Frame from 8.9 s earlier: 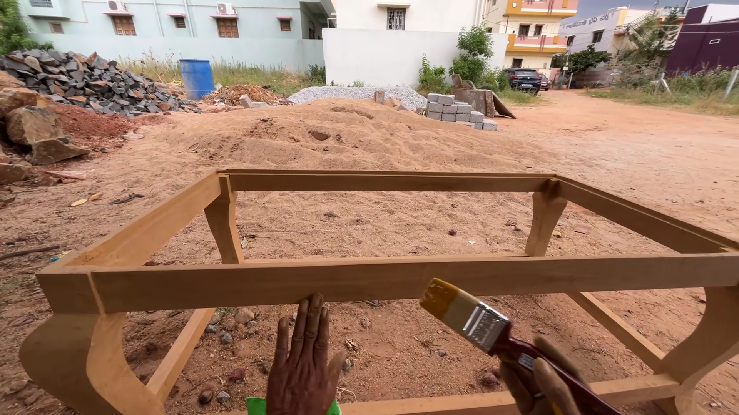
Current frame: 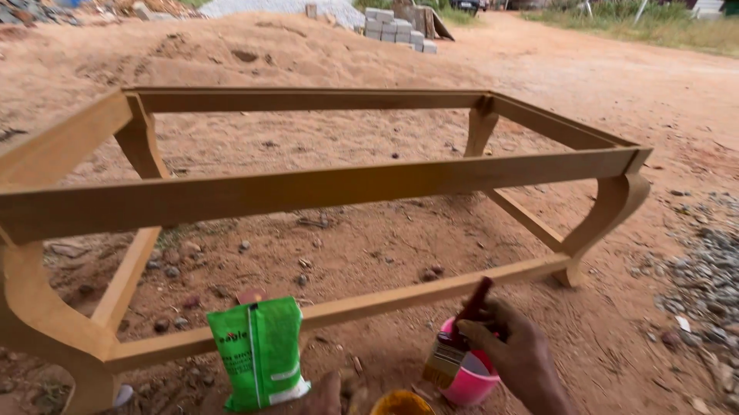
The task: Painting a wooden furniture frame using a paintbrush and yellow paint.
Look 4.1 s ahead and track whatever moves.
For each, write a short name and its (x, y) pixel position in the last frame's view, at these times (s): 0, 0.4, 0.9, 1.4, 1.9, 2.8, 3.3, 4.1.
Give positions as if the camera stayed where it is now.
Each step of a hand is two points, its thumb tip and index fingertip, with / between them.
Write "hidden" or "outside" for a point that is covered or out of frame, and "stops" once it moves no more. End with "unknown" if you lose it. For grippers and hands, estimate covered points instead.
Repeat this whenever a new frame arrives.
paintbrush with dark red handle: (458, 334) (387, 378) (368, 372) (362, 367) (357, 362) stops
pink plastic mug: (471, 367) (471, 367) (471, 367) (468, 354) (463, 378) (453, 397) stops
left hand: (356, 407)/(343, 383) (386, 393)/(384, 370) (373, 375)/(361, 368) (369, 367)/(355, 361) stops
right hand: (470, 320)/(475, 309) (389, 384)/(390, 369) (511, 336)/(524, 332) (508, 350)/(506, 348) (508, 357)/(506, 352) (486, 366)/(490, 363) (484, 364)/(484, 355) (479, 369)/(480, 355)

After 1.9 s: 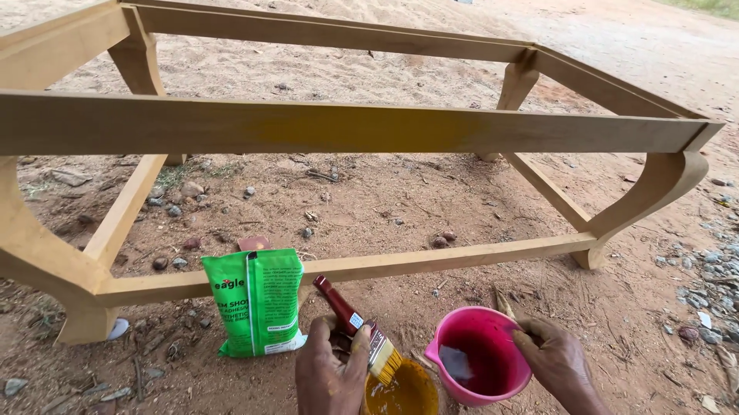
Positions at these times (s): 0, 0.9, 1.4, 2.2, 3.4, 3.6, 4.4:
paintbrush with dark red handle: (358, 327) (361, 328) (361, 326) (361, 325) (395, 351) (414, 365) (422, 387)
pink plastic mug: (479, 355) (467, 376) (464, 374) (461, 374) (490, 337) stops
left hand: (366, 327)/(349, 323) (367, 333)/(352, 324) (367, 330)/(350, 323) (367, 330)/(351, 323) (399, 359)/(391, 349) (412, 378)/(407, 362) (390, 350)/(373, 325)
right hand: (518, 335)/(516, 330) (496, 342)/(499, 339) (494, 341)/(494, 330) (488, 345)/(490, 331) (529, 340)/(545, 338) (468, 346)/(475, 314) (418, 378)/(417, 364)

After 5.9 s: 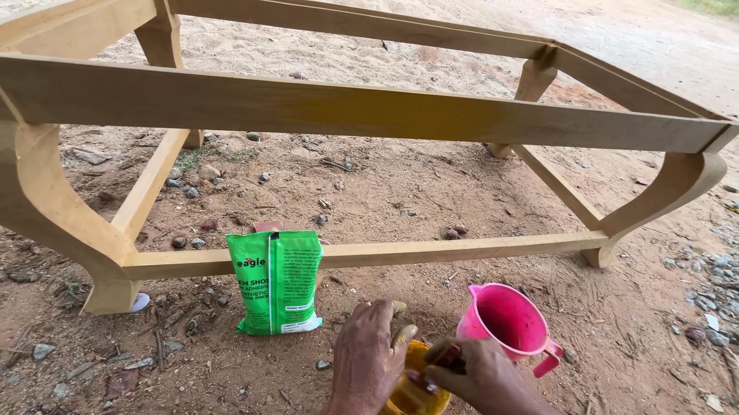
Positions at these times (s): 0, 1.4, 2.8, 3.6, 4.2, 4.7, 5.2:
paintbrush with dark red handle: (432, 376) (431, 362) (432, 383) (433, 367) (431, 376) (424, 373) (428, 391)
left hand: (413, 330)/(396, 311) (416, 331)/(401, 316) (417, 332)/(401, 319) (415, 336)/(400, 324) (412, 337)/(397, 325) stops

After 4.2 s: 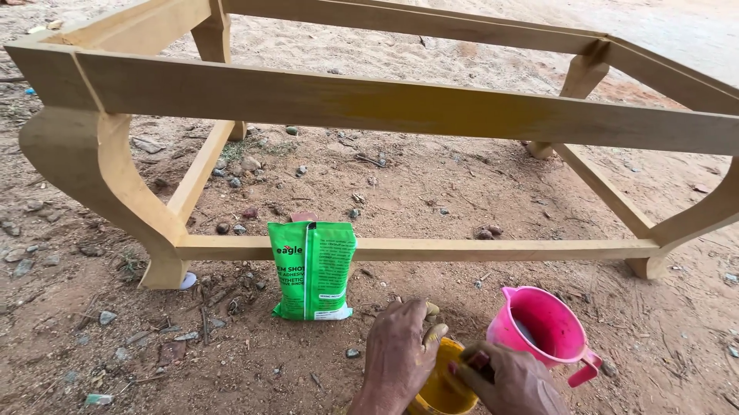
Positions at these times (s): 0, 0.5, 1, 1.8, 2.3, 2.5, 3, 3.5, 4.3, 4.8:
paintbrush with dark red handle: (462, 370) (455, 367) (459, 385) (464, 360) (449, 369) (458, 371) (456, 358) (448, 371) (456, 379) (460, 355)

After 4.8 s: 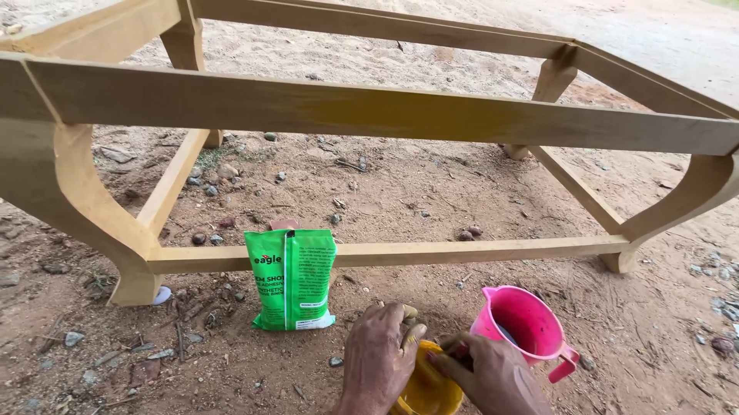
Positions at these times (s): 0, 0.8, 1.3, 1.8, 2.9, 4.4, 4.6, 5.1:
paintbrush with dark red handle: (440, 360) (434, 376) (444, 373) (441, 359) (431, 382) (431, 374) (443, 381) (442, 365)
right hand: (434, 364)/(438, 354) (434, 373)/(441, 363) (433, 369)/(444, 356) (431, 368)/(438, 359) (432, 371)/(439, 357) (440, 374)/(444, 369) (437, 369)/(447, 360) (436, 366)/(440, 354)

